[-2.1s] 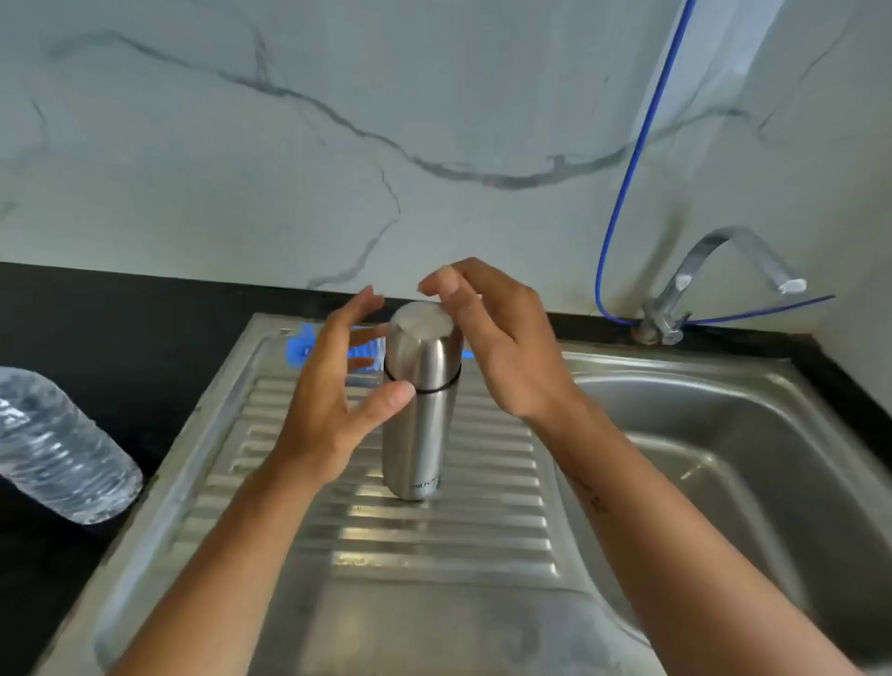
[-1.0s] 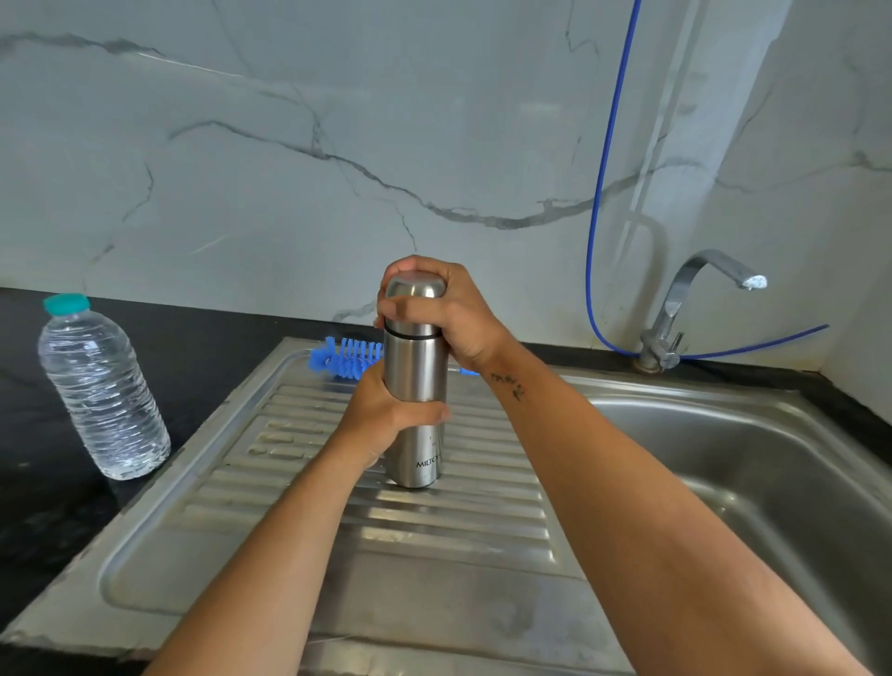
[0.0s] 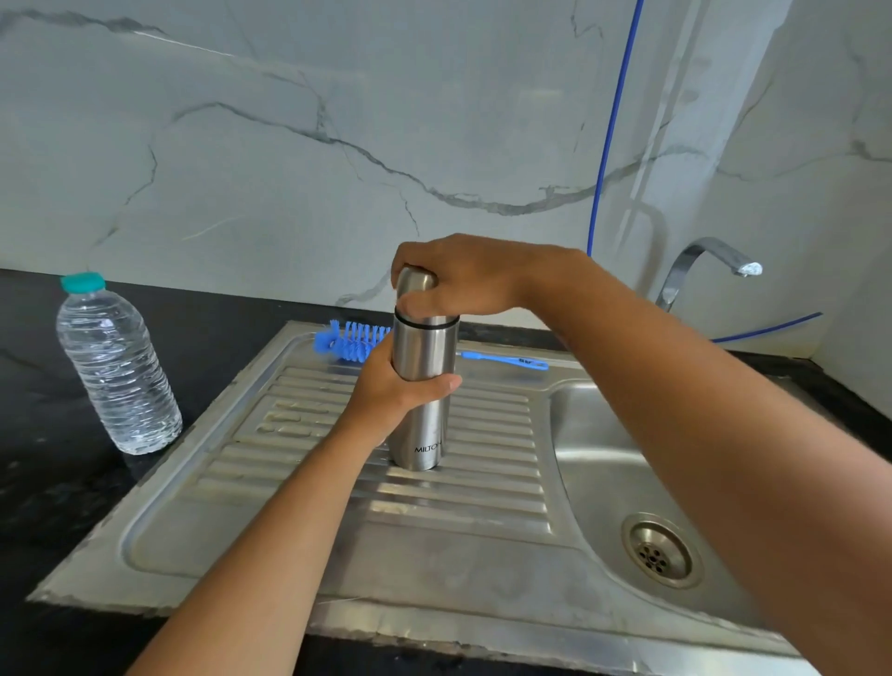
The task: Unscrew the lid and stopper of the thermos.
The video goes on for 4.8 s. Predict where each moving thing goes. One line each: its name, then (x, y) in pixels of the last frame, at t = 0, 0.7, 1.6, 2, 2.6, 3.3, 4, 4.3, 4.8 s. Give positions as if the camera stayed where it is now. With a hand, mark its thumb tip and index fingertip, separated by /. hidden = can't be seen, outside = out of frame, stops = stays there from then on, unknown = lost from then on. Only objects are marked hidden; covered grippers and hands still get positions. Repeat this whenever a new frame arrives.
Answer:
stainless steel thermos body: (422, 392) (420, 392) (421, 392) (421, 394) (410, 387) (404, 386) stops
steel thermos cup lid: (424, 293) (423, 292) (422, 293) (424, 293) (536, 366) (515, 425) (505, 429) stops
left hand: (458, 381)/(435, 348) (457, 382)/(437, 345) (457, 381)/(439, 344) (458, 382)/(437, 345) (447, 373)/(424, 336) (441, 372)/(418, 334) stops
right hand: (391, 297)/(411, 286) (397, 308)/(404, 284) (391, 305)/(420, 279) (391, 311)/(424, 275) (505, 366)/(546, 335) (489, 404)/(532, 369) (337, 279)/(410, 272) (374, 264)/(419, 274) (359, 275)/(424, 267)

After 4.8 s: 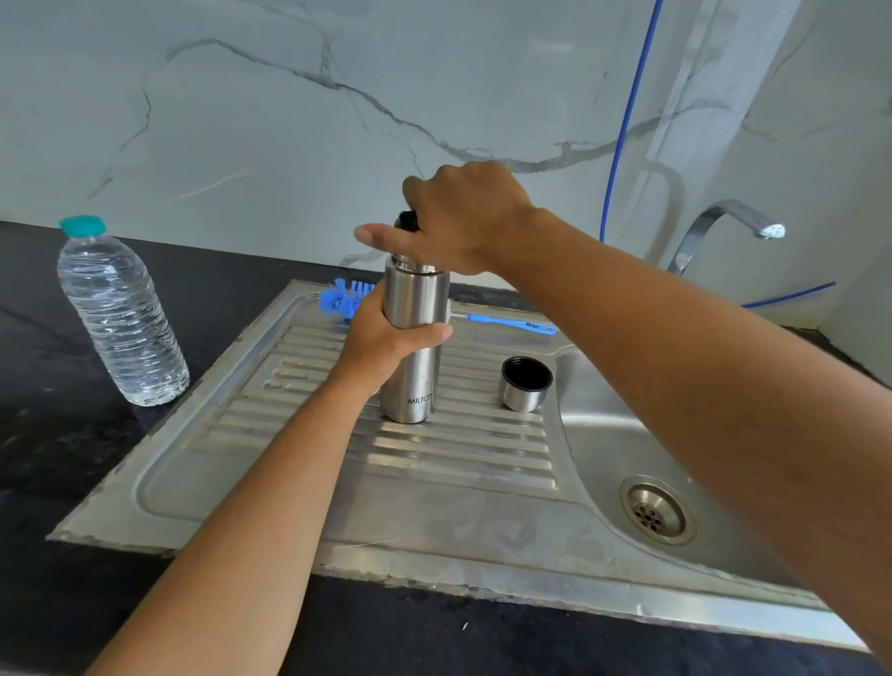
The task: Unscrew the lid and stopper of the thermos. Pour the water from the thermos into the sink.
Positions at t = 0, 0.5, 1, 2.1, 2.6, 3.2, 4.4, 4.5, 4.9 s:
stainless steel thermos body: (413, 343) (377, 331) (379, 332) (371, 330) (368, 323) (349, 310) (365, 257) (409, 245) (680, 282)
black thermos stopper: (411, 227) (381, 222) (387, 228) (371, 216) (387, 179) (438, 326) (432, 378) stops
left hand: (449, 332)/(429, 296) (417, 317)/(393, 279) (417, 317)/(393, 277) (411, 313)/(386, 275) (405, 312)/(379, 272) (388, 300)/(359, 266) (405, 228)/(377, 205) (424, 207)/(411, 199) (714, 256)/(666, 238)
right hand: (371, 224)/(438, 219) (346, 218)/(399, 217) (347, 220)/(411, 222) (368, 238)/(354, 206) (360, 187)/(383, 159) (415, 341)/(444, 303) (353, 329)/(385, 285) (388, 318)/(419, 276) (623, 323)/(648, 280)

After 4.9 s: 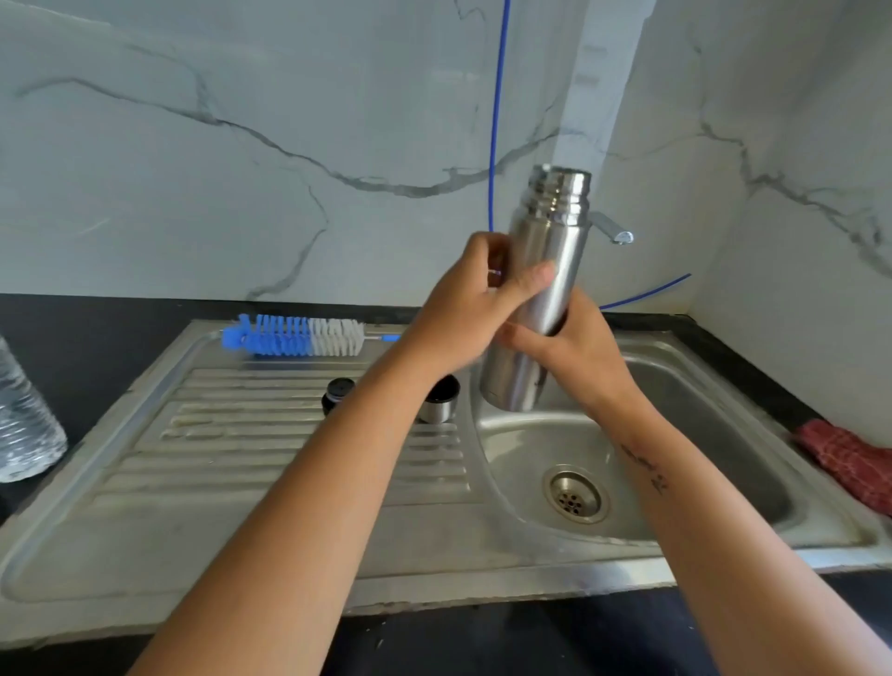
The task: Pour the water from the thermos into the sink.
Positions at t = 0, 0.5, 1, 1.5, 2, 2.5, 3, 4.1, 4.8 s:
stainless steel thermos body: (537, 290) (603, 386) (595, 419) (601, 412) (607, 409) (609, 404) (617, 400) (615, 397) (615, 391)
left hand: (553, 267)/(522, 253) (550, 509)/(537, 491) (549, 508)/(513, 517) stops
right hand: (496, 331)/(517, 290) (581, 420)/(599, 373) (597, 454)/(588, 400) (604, 446)/(598, 392) (609, 438)/(602, 384) (615, 432)/(601, 381) (621, 425)/(607, 376) (614, 422)/(601, 372) (614, 418)/(598, 371)

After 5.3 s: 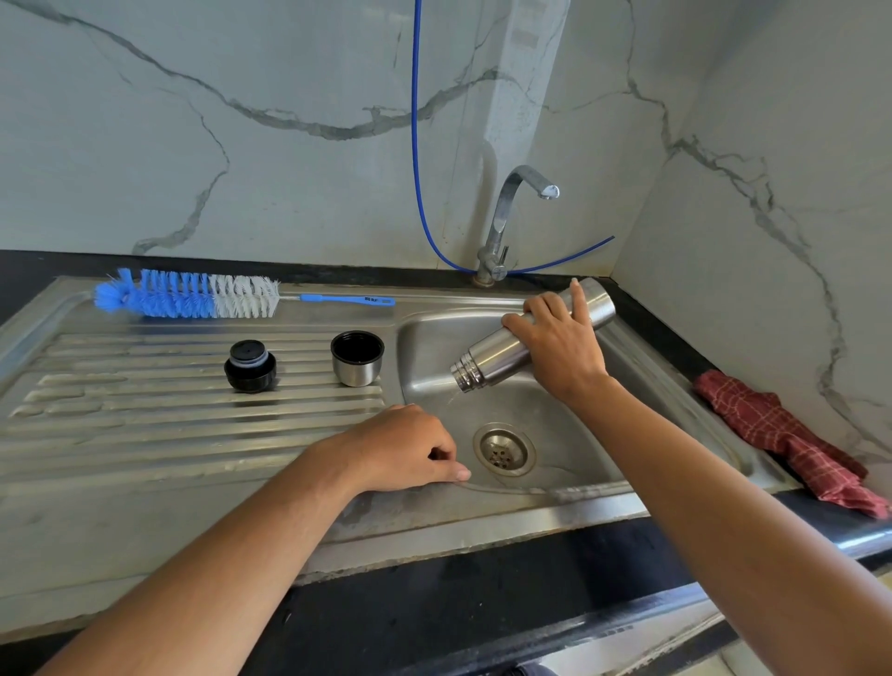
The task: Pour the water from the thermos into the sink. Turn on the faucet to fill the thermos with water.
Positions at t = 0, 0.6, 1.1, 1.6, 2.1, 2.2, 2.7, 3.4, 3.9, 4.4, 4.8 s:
stainless steel thermos body: (532, 336) (535, 328) (530, 330) (525, 322) (521, 329) (520, 329) (513, 325) stops
chrome faucet handle: (500, 266) (500, 266) (500, 266) (500, 266) (500, 266) (500, 266) (483, 270) stops
left hand: (473, 467)/(443, 481) (473, 467)/(443, 480) (472, 468)/(443, 481) (477, 433)/(454, 438) (493, 244)/(492, 244) (502, 245)/(499, 238) (481, 262)/(480, 266) (477, 278)/(469, 272) (477, 278)/(468, 271) (465, 267)/(472, 274) (473, 275)/(472, 276)
right hand: (535, 363)/(510, 320) (537, 357)/(510, 316) (535, 354)/(508, 314) (517, 355)/(530, 307) (498, 332)/(527, 316) (497, 330)/(525, 314) (491, 325)/(520, 309) stops

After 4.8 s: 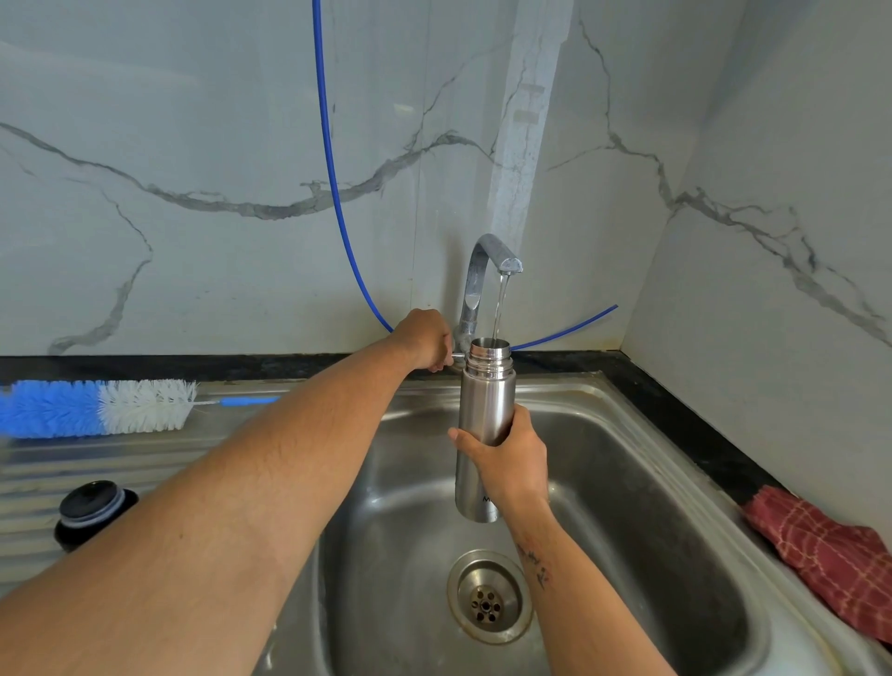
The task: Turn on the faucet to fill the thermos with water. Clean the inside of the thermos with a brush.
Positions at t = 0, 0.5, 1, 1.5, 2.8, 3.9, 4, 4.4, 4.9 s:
stainless steel thermos body: (485, 431) (487, 431) (484, 432) (375, 427) (41, 361) outside outside outside (26, 439)
blue and white bottle brush: (144, 406) (144, 406) (144, 406) (144, 406) (230, 411) (336, 287) (328, 285) (294, 279) (297, 320)
chrome faucet handle: (454, 357) (467, 344) stops
left hand: (443, 361)/(441, 363) (468, 333)/(467, 334) (464, 310)/(472, 298) (360, 582)/(360, 412) (98, 430)/(2, 363) (2, 470)/outside (11, 470)/outside outside outside/(5, 400)
right hand: (453, 432)/(493, 409) (454, 431)/(495, 409) (452, 434)/(491, 417) (326, 437)/(371, 397) (259, 419)/(266, 406) (426, 273)/(432, 314) (415, 267)/(422, 308) (385, 246)/(397, 276) (368, 254)/(397, 290)

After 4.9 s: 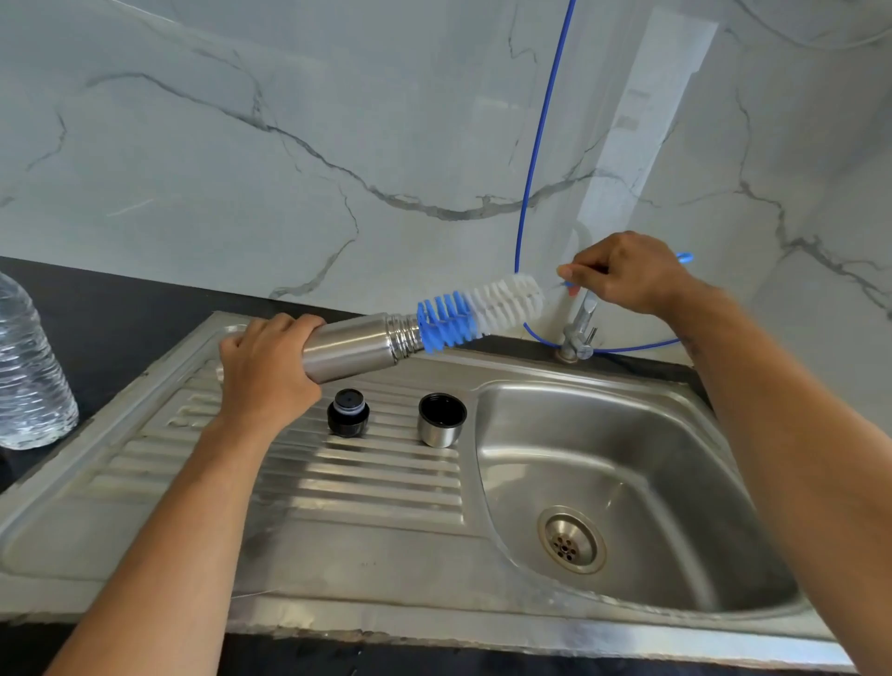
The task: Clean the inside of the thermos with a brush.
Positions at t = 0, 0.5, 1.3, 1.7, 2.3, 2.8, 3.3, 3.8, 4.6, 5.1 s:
stainless steel thermos body: (322, 353) (313, 343) (323, 347) (330, 349) (336, 356) (333, 348) (338, 348) (340, 347) (343, 347) (347, 350)
blue and white bottle brush: (503, 304) (488, 295) (460, 318) (459, 317) (457, 333) (452, 318) (450, 314) (438, 315) (441, 323) (455, 335)
left hand: (303, 386)/(315, 326) (299, 382)/(305, 318) (308, 384)/(315, 320) (316, 389)/(322, 323) (321, 392)/(329, 325) (324, 390)/(326, 324) (333, 392)/(333, 327) (333, 391)/(334, 325) stops
right hand: (560, 266)/(571, 293) (545, 284)/(549, 297) (522, 302)/(549, 320) (520, 286)/(551, 312) (521, 305)/(551, 325) (518, 284)/(540, 304) (508, 288)/(528, 303) (497, 283)/(517, 297) (487, 305)/(515, 310) (478, 328)/(487, 331)

